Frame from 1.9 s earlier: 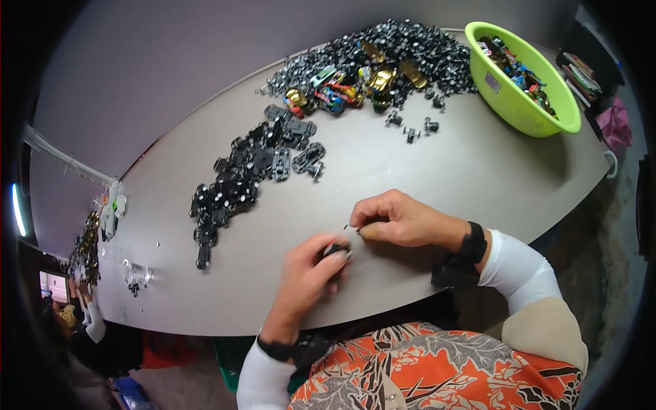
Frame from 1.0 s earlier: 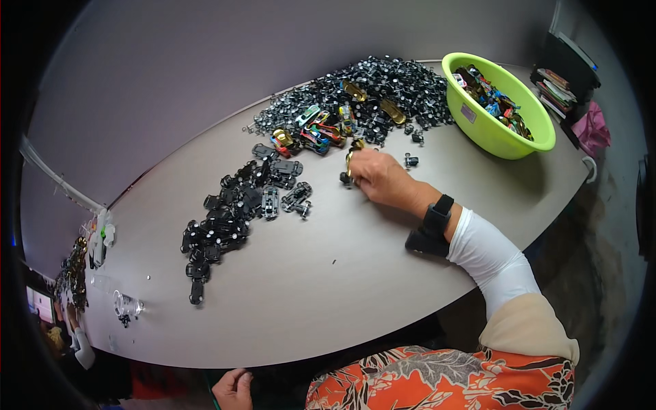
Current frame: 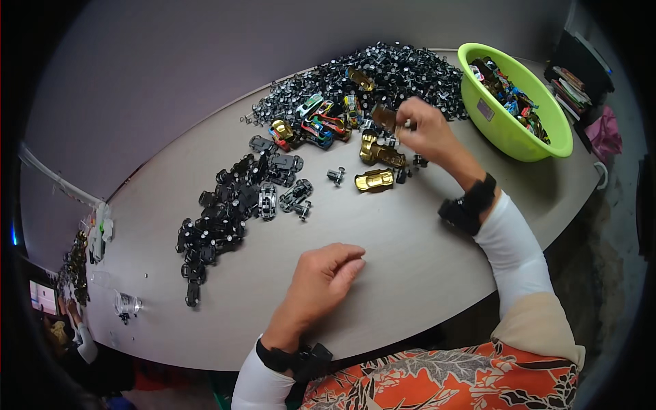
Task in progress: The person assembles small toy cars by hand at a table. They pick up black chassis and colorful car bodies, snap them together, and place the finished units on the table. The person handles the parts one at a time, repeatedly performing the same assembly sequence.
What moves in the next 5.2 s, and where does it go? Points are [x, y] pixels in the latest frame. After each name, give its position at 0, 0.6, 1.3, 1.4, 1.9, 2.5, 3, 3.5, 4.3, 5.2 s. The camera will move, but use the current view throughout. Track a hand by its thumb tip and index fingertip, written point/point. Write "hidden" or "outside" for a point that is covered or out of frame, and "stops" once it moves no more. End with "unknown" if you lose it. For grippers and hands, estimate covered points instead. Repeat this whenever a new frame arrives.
gold car body: hidden [363, 192] [374, 240] stops
gold car body: [385, 118] [389, 154] [392, 200] [392, 205] stops
gold car body: hidden hidden hidden hidden hidden [364, 188] [364, 188] [353, 200] [361, 201] [361, 201]
gold car body: hidden hidden hidden hidden hidden [376, 205] [376, 205] [376, 205] [358, 219] [359, 222]
white and green car body: [310, 104] [310, 104] [310, 104] [310, 104] [310, 104] [319, 107] [332, 137] hidden hidden [367, 174]
red and blue car body: [317, 132] [317, 132] [317, 132] [326, 135] [337, 157] [327, 218] stops
gold car body: [362, 79] [362, 79] [362, 79] [362, 79] [362, 79] [362, 79] [362, 79] [363, 86] [399, 174] [399, 174]
gold car body: [282, 130] [282, 130] [282, 130] [282, 130] [357, 140] [400, 124] [400, 124] [400, 124] [367, 161] [357, 159]
left hand: [358, 263]/[360, 250] [308, 220]/[303, 202] [343, 165]/[342, 150] [329, 144]/[320, 130] [337, 168]/[337, 143] [323, 122]/[311, 89] [334, 161]/[331, 127] [352, 105]/[353, 74] [351, 154]/[347, 146] [347, 161]/[329, 139]
right hand: [400, 133]/[404, 125] [379, 190]/[382, 185] [409, 191]/[409, 186] [400, 196]/[402, 193] [405, 197]/[406, 194] [398, 202]/[400, 197] stops

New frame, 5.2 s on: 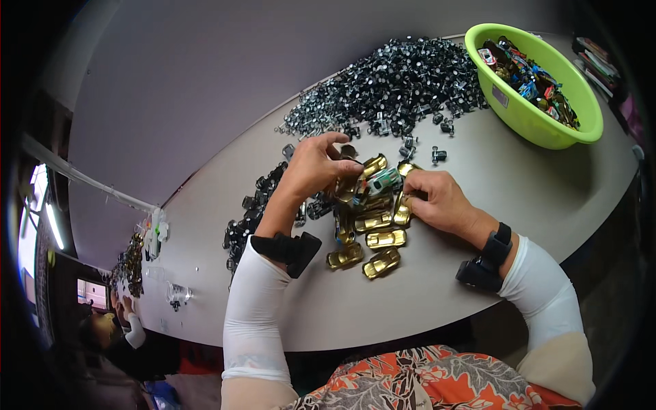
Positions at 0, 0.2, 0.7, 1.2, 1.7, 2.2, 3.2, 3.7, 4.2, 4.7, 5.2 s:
yellow and blue patterned car body: [367, 112] [367, 112] [258, 271] [314, 289] [321, 312] [325, 296] [326, 289] [312, 272] [311, 257] [317, 263] [318, 261]
black wheeled chassis: [232, 283] [232, 283] [232, 283] [232, 283] [232, 283] [235, 283] [286, 270] [277, 263] [272, 267] [296, 263] [292, 268]
left hand: [359, 166]/[345, 146] [352, 178]/[339, 167] [260, 271]/[254, 261] [307, 291]/[311, 277] [307, 301]/[314, 279] [241, 287]/[231, 279] [301, 270]/[293, 248] [288, 260]/[282, 242] [277, 263]/[277, 237] [310, 265]/[306, 242] [296, 268]/[302, 243]
right hand: [411, 200]/[411, 195] [409, 197]/[408, 193] [369, 265]/[368, 264] [331, 283]/[333, 280] [338, 306]/[333, 304] [341, 283]/[339, 278] [331, 288]/[336, 278] [321, 287]/[323, 273] [318, 265]/[316, 244] [329, 273]/[330, 261] [322, 267]/[321, 242]

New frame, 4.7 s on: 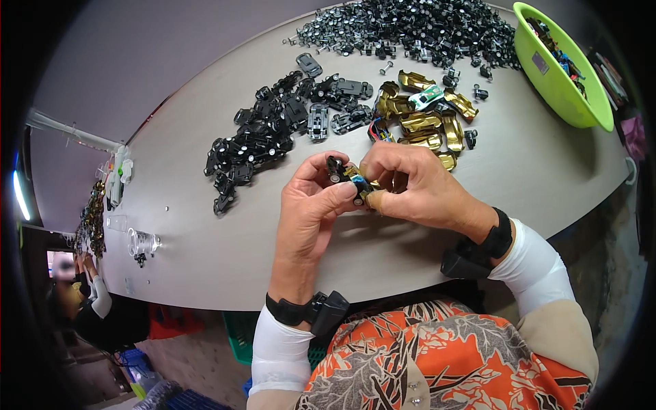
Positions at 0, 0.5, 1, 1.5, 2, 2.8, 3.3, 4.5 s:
yellow and blue patterned car body: [359, 182] [377, 174] [375, 174] [374, 177] [364, 186] [361, 190] [366, 188] [372, 205]
black wheeled chassis: [342, 176] [339, 181] [342, 183] [344, 187] [351, 186] [353, 196] [358, 192] [367, 209]
left hand: [351, 183]/[341, 155] [336, 185]/[338, 155] [340, 188]/[340, 158] [344, 193]/[343, 159] [361, 202]/[356, 164] [361, 204]/[357, 163] [374, 211]/[371, 172] [378, 213]/[380, 199]
right hand: [373, 197]/[375, 182] [381, 182]/[381, 149] [382, 188]/[374, 134] [383, 190]/[373, 138] [375, 201]/[361, 168] [370, 205]/[358, 178] [372, 193]/[372, 179] [389, 202]/[385, 198]

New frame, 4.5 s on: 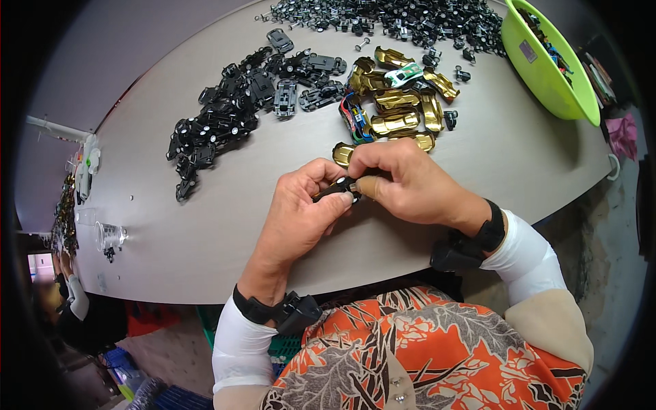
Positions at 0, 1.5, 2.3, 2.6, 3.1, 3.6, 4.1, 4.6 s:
yellow and blue patterned car body: [343, 188] [354, 198] [304, 264] [196, 324] hidden hidden hidden hidden
black wheeled chassis: [338, 192] [351, 202] [309, 267] [200, 325] hidden hidden hidden hidden
green patterned car body with gold interior: hidden hidden hidden hidden [398, 182] [394, 182] [359, 206] [325, 198]
black wheeled chassis: hidden hidden hidden hidden hidden hidden [245, 128] [252, 156]
left hand: [351, 196]/[352, 181] [365, 210]/[369, 196] [309, 281]/[308, 270] [209, 331]/[206, 316] [204, 314]/[199, 301] [305, 173]/[303, 159] [257, 135]/[247, 127] [249, 163]/[241, 140]
right hand: [362, 184]/[358, 179] [377, 204]/[378, 197] [331, 265]/[333, 262] [275, 277]/[251, 267] [400, 166]/[401, 162] [410, 192]/[410, 188] [369, 185]/[370, 173] [335, 219]/[331, 196]

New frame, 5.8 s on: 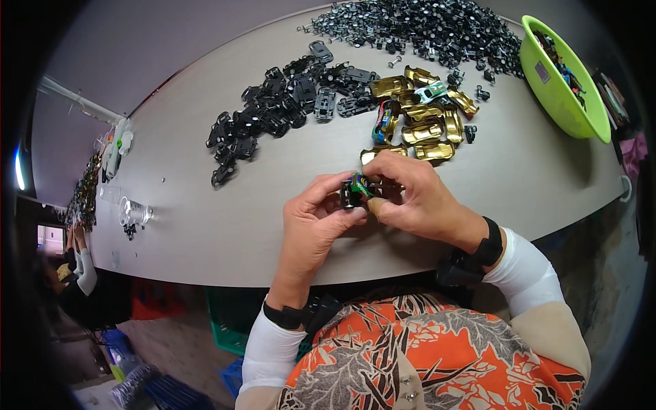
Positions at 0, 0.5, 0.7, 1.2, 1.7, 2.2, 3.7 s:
green patterned car body with gold interior: [362, 188] [373, 182] [375, 187] [365, 183] [361, 194] [358, 199] [363, 219]
black wheeled chassis: [348, 194] [349, 197] [339, 194] [344, 196] [350, 194] [351, 200] [356, 224]
left hand: [362, 212]/[356, 177] [359, 216]/[346, 169] [342, 208]/[337, 163] [348, 212]/[345, 167] [360, 215]/[357, 168] [364, 218]/[356, 167] [375, 236]/[372, 224]
right hand: [379, 199]/[369, 179] [377, 190]/[374, 163] [382, 195]/[375, 155] [376, 202]/[371, 163] [375, 206]/[364, 167] [372, 215]/[356, 185] [384, 222]/[378, 218]

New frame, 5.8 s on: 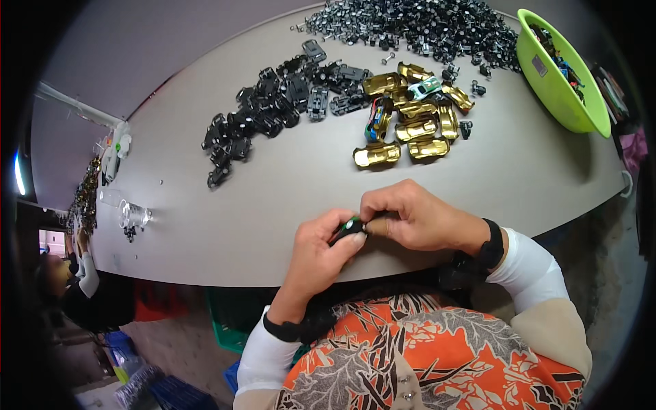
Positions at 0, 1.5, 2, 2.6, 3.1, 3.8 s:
blue patterned car body with gold interior: [376, 155] [368, 196] [370, 144] [372, 136] [377, 135] [381, 139]
black wheeled chassis: hidden [289, 190] [363, 155] [361, 141] [365, 152] [355, 147]
left hand: [360, 238]/[362, 227] [278, 191]/[287, 177] [352, 140]/[362, 145] [365, 163]/[357, 152] [364, 160]/[359, 143] [354, 147]/[353, 119]
right hand: [377, 227]/[372, 221] [385, 202]/[378, 187] [378, 161]/[375, 140] [376, 153]/[379, 131] [378, 149]/[385, 128] [383, 146]/[391, 116]

